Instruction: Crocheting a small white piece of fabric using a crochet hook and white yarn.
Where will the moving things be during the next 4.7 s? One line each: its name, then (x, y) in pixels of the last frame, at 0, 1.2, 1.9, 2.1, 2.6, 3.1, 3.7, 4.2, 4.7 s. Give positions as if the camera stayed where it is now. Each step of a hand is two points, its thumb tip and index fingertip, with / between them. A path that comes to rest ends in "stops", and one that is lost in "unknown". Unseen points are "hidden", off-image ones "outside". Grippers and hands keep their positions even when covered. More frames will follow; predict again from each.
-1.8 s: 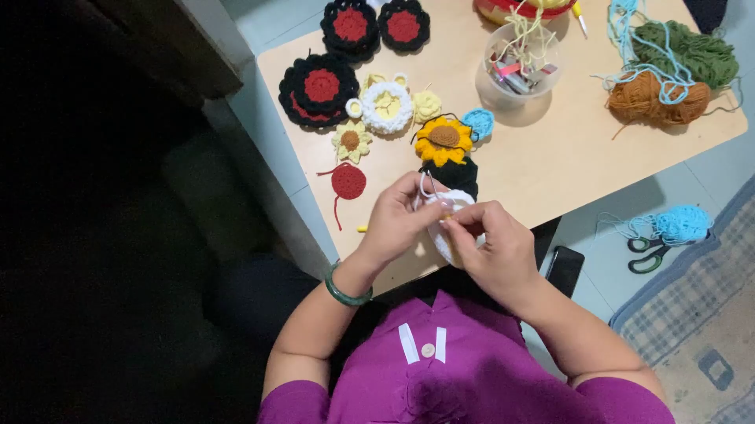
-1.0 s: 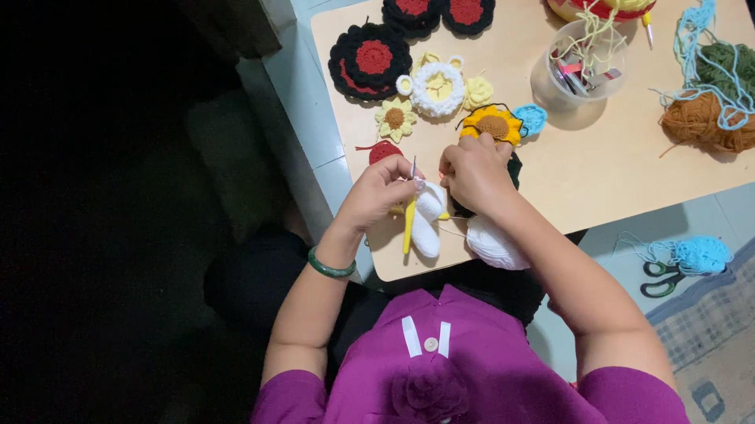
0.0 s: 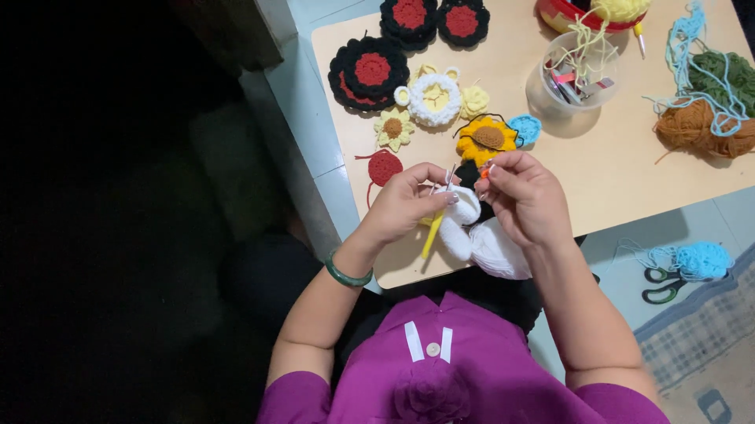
white crochet piece: (459, 217) (457, 200) (466, 206) (467, 210) (470, 225) (480, 229) (481, 230) (479, 232) (483, 236)
yellow-handled crochet hook: (436, 221) hidden hidden (442, 188) (449, 197) (457, 207) (457, 208) (457, 209) hidden
orange stitch marker: (485, 172) (466, 192) (481, 196) (485, 190) (485, 189) (491, 185) (488, 188) (488, 191) (496, 188)
left hand: (453, 200)/(455, 181) (457, 182)/(463, 165) (456, 178)/(463, 167) (457, 181)/(460, 173) (460, 190)/(463, 190) (476, 199)/(478, 190) (478, 197)/(478, 190) (476, 196)/(478, 192) (481, 201)/(484, 196)
right hand: (492, 172)/(494, 163) (471, 196)/(476, 197) (488, 204)/(484, 205) (491, 198)/(489, 200) (493, 194)/(492, 202) (499, 192)/(496, 209) stops

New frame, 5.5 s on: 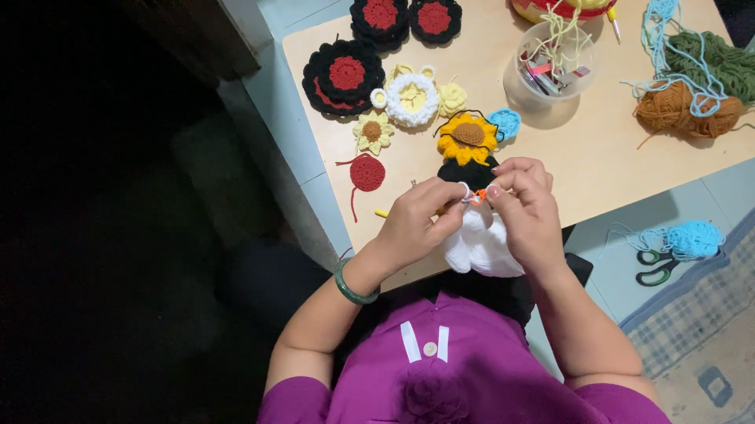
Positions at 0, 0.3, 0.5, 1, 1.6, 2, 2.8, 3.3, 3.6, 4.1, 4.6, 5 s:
white crochet piece: (465, 236) (464, 235) (463, 235) (461, 235) (467, 240) (461, 244) (483, 220) (468, 220) (455, 213) (461, 221) (468, 219) (455, 190)
orange stitch marker: (480, 194) (477, 201) (479, 198) (479, 197) (482, 197) (479, 203) (482, 230) (465, 233) (438, 225) (439, 222) (448, 219) (432, 184)
left hand: (458, 202)/(470, 195) (471, 211)/(472, 197) (470, 204)/(471, 195) (466, 204)/(474, 199) (463, 208)/(472, 202) (463, 205)/(472, 205) (463, 227)/(472, 215) (457, 225)/(453, 223) (441, 217)/(428, 213) (450, 219)/(436, 213) (458, 217)/(445, 213) (438, 186)/(429, 190)
right hand: (490, 187)/(489, 201) (487, 194)/(488, 203) (486, 195)/(486, 205) (485, 195)/(483, 206) (490, 192)/(488, 204) (482, 198)/(479, 214) (470, 217)/(494, 211) (471, 229)/(479, 230) (457, 232)/(468, 227) (464, 224)/(477, 230) (472, 213)/(483, 224) (464, 227)/(467, 223)

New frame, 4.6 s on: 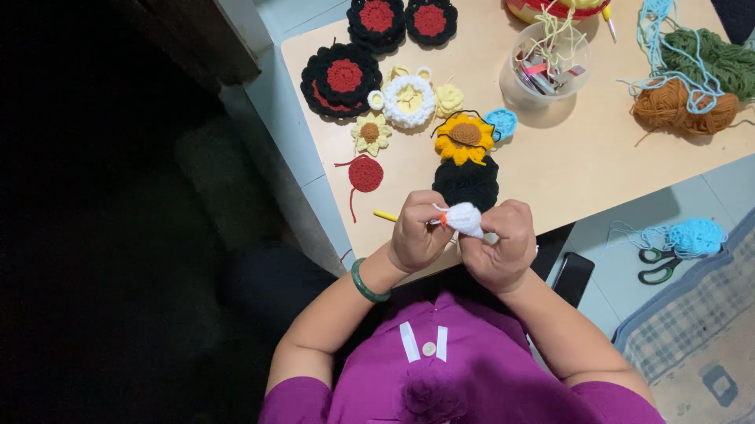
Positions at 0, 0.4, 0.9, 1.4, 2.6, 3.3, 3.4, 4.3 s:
white crochet piece: (464, 219) (451, 190) (455, 179) (477, 177) (443, 215) (444, 212) (447, 207) (451, 201)
yellow-handled crochet hook: hidden (418, 205) (451, 200) (490, 194) (483, 201) (480, 205) (481, 201) (490, 189)
orange stitch marker: (444, 219) (428, 185) (435, 177) (487, 175) (463, 183) (466, 184) (467, 179) (482, 178)
left hand: (454, 217)/(441, 214) (433, 186)/(425, 191) (438, 183)/(428, 184) (471, 198)/(471, 157) (461, 202)/(466, 138) (460, 201)/(473, 150) (459, 198)/(469, 146) (466, 185)/(472, 126)
right hand: (467, 213)/(478, 224) (461, 227)/(463, 223) (430, 221)/(448, 212) (489, 200)/(497, 166) (484, 199)/(467, 181) (478, 206)/(467, 190) (480, 201)/(470, 184) (493, 194)/(484, 176)

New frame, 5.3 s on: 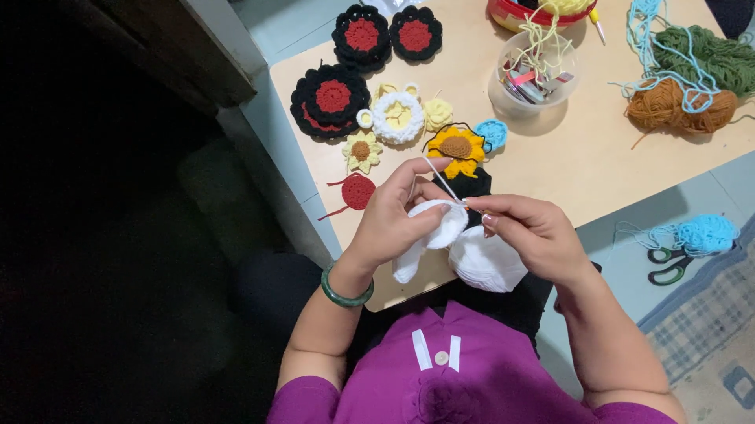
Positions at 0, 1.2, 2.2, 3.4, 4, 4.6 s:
white crochet piece: (435, 228) (434, 235) (443, 217) (441, 226) (444, 233) (449, 238)
orange stitch marker: hidden (466, 210) (467, 187) (464, 190) (467, 205) (480, 215)
left hand: (446, 213)/(450, 163) (447, 220)/(453, 169) (447, 207)/(452, 165) (451, 211)/(440, 150) (453, 222)/(462, 166) (468, 227)/(472, 156)
right hand: (486, 219)/(470, 204) (494, 224)/(469, 210) (491, 225)/(466, 204) (498, 222)/(470, 204) (493, 230)/(468, 201) (497, 229)/(474, 202)

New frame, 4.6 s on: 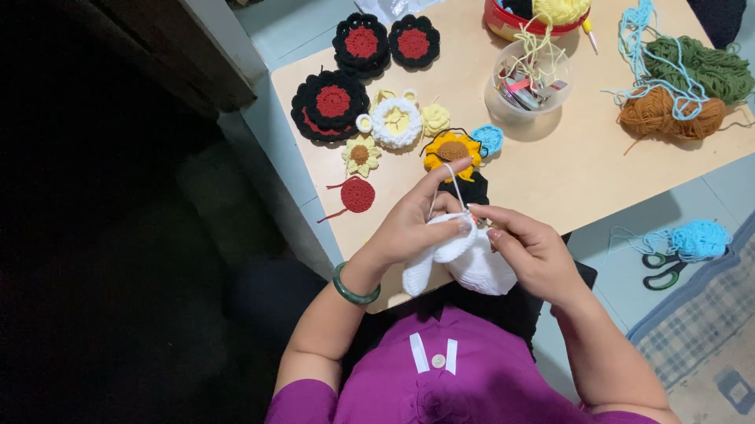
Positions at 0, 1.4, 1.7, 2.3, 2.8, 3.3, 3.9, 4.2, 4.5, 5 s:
white crochet piece: (446, 240) (436, 245) (430, 249) (428, 253) (446, 250) (439, 250) (447, 233) (450, 223) (450, 234) (442, 235)
yellow-handled crochet hook: (490, 227) (480, 225) (485, 232) (491, 243) (493, 234) (491, 240) (482, 227) (477, 221) (478, 220) hidden
orange stitch marker: (477, 218) hidden hidden (464, 243) (482, 231) (476, 236) (473, 211) (473, 192) (473, 196) (467, 205)
left hand: (465, 229)/(468, 160) (458, 234)/(460, 168) (455, 239)/(467, 177) (455, 245)/(475, 193) (463, 239)/(474, 185) (455, 235)/(466, 190) (455, 223)/(463, 182) (457, 214)/(448, 171) (463, 215)/(438, 159) (453, 218)/(445, 160)
right hand: (493, 232)/(470, 206) (495, 232)/(485, 225) (502, 237)/(491, 233) (504, 247)/(492, 242) (495, 234)/(475, 215) (501, 245)/(474, 227) (501, 239)/(476, 220) (484, 224)/(472, 202) (481, 222)/(477, 202) (497, 231)/(470, 210)

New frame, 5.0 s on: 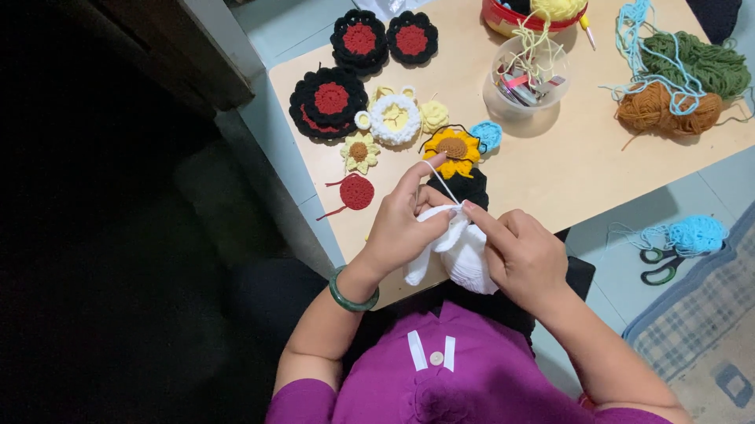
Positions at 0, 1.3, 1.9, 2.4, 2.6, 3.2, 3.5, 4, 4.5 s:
white crochet piece: (440, 232) (436, 242) (430, 252) (441, 255) (449, 252) (445, 254) (449, 246) (450, 220) (444, 237)
orange stitch marker: (465, 203) (471, 227) (461, 246) (482, 245) (487, 238) (481, 247) (482, 227) (484, 193) hidden
left hand: (452, 215)/(443, 157) (453, 231)/(461, 176) (449, 241)/(474, 199) (464, 246)/(479, 195) (465, 240)/(474, 193) (458, 238)/(472, 202) (457, 229)/(469, 193) (459, 215)/(442, 162) (450, 220)/(454, 177)
right hand: (495, 228)/(468, 207) (492, 228)/(484, 221) (502, 240)/(490, 237) (489, 239)/(469, 218) (492, 235)/(473, 215) (514, 247)/(479, 235) (508, 241)/(477, 224) (478, 221)/(474, 197) (499, 234)/(471, 216)

